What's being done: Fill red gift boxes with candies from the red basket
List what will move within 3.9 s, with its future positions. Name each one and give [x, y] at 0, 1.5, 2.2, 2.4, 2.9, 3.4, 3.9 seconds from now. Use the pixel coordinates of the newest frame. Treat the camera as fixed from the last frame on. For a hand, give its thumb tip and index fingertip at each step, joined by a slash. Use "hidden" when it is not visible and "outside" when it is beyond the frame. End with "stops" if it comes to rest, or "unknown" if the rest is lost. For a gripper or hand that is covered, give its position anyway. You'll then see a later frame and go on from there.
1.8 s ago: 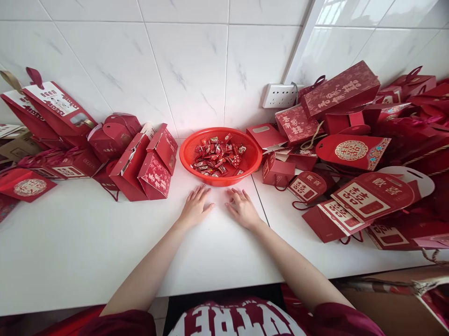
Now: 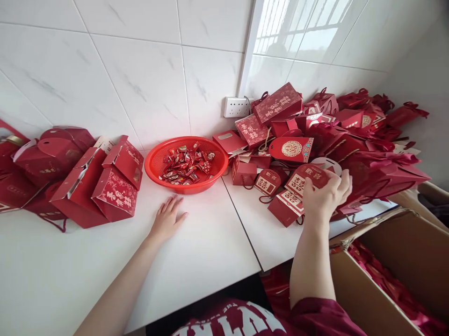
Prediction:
red double-happiness gift box: [311, 181] [185, 222] [191, 224] [190, 223] [190, 222] [195, 228] [197, 228]
left hand: [185, 214]/[183, 199] [175, 235]/[170, 224] [178, 226]/[179, 224] [178, 227]/[175, 231] [182, 245]/[177, 234] [184, 246]/[177, 250] [193, 247]/[187, 211]
right hand: [308, 178]/[326, 171] [215, 224]/[211, 225] [203, 215]/[204, 211] [201, 218]/[201, 220] [199, 238]/[197, 233] [205, 216]/[198, 217] [203, 209]/[190, 207]

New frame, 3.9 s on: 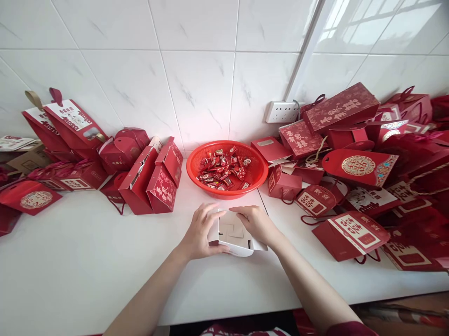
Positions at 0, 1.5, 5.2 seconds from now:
red double-happiness gift box: [234, 233] [227, 221] [228, 221]
left hand: [229, 253]/[226, 214] [227, 241]/[214, 198] [228, 240]/[215, 199]
right hand: [240, 215]/[228, 210] [230, 169]/[232, 167] [206, 168]/[192, 160]

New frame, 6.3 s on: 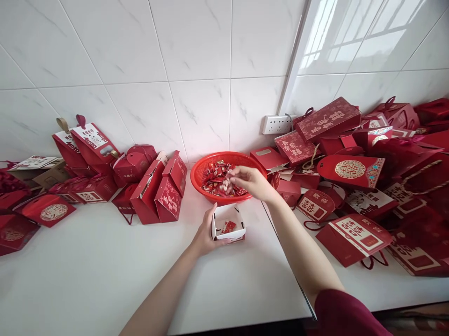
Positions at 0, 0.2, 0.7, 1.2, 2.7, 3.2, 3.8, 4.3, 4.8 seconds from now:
red double-happiness gift box: [229, 225] [228, 226] [230, 226] [228, 223] [229, 226] [231, 228] [228, 238] stops
small red wrapped candy: [230, 175] [228, 186] hidden hidden hidden hidden hidden hidden hidden
left hand: [230, 240]/[216, 205] [229, 241]/[215, 205] [213, 205]/[209, 185] [216, 181]/[215, 179] [216, 216]/[217, 200] [200, 230]/[217, 218] [194, 241]/[223, 214] [208, 228]/[220, 217] [223, 232]/[225, 216]
right hand: [231, 180]/[227, 180] [234, 191]/[231, 190] [247, 223]/[241, 216] [242, 233]/[237, 220] [243, 230]/[239, 214] [255, 217]/[258, 202] [248, 246]/[233, 222] [250, 234]/[234, 226] [245, 235]/[231, 229]

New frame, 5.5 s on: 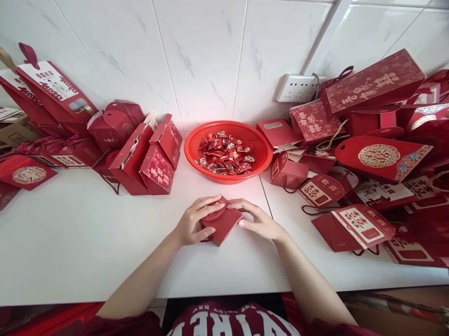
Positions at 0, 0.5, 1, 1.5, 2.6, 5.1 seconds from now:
red double-happiness gift box: [220, 221] [220, 222] [221, 221] [222, 218] [79, 217] [96, 144]
left hand: [214, 227]/[223, 205] [214, 221]/[222, 203] [212, 217]/[224, 206] [232, 237]/[232, 210] [82, 218]/[50, 205] unknown
right hand: [237, 223]/[228, 208] [233, 217]/[226, 206] [231, 216]/[228, 203] [229, 213]/[228, 200] [227, 220]/[224, 205] [351, 218]/[400, 217]

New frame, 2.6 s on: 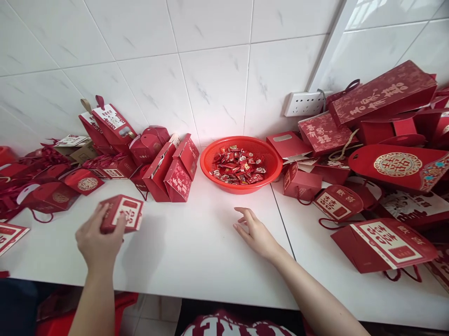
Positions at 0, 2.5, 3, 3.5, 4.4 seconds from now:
red double-happiness gift box: [122, 214] [137, 159] stops
red double-happiness gift box: [382, 245] [378, 239] [383, 247] [274, 215] [241, 218]
right hand: [237, 226]/[235, 212] [377, 233]/[444, 235] [404, 240]/outside [299, 212]/[293, 209] [243, 229]/[246, 223]

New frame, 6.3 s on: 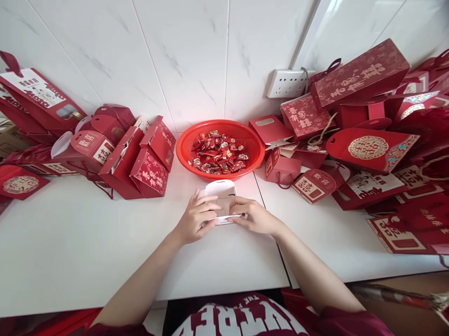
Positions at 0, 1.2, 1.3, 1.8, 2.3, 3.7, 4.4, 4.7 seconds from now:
red double-happiness gift box: [221, 204] [228, 218] [230, 219] [211, 199] [211, 200] [221, 210] [221, 209] [227, 212]
red candy with white dots: hidden hidden hidden hidden hidden [229, 190] [221, 211] [226, 220]
left hand: [217, 219]/[217, 223] [227, 243]/[216, 193] [228, 242]/[219, 194] [214, 215]/[206, 183] [212, 216]/[203, 183] [219, 227]/[211, 192] [219, 227]/[212, 193] [225, 231]/[218, 194]
right hand: [231, 220]/[231, 222] [235, 198]/[231, 203] [233, 197]/[229, 202] [238, 155]/[233, 155] [222, 160]/[224, 156] [234, 194]/[223, 192] [242, 157]/[241, 175] [239, 159]/[232, 159]

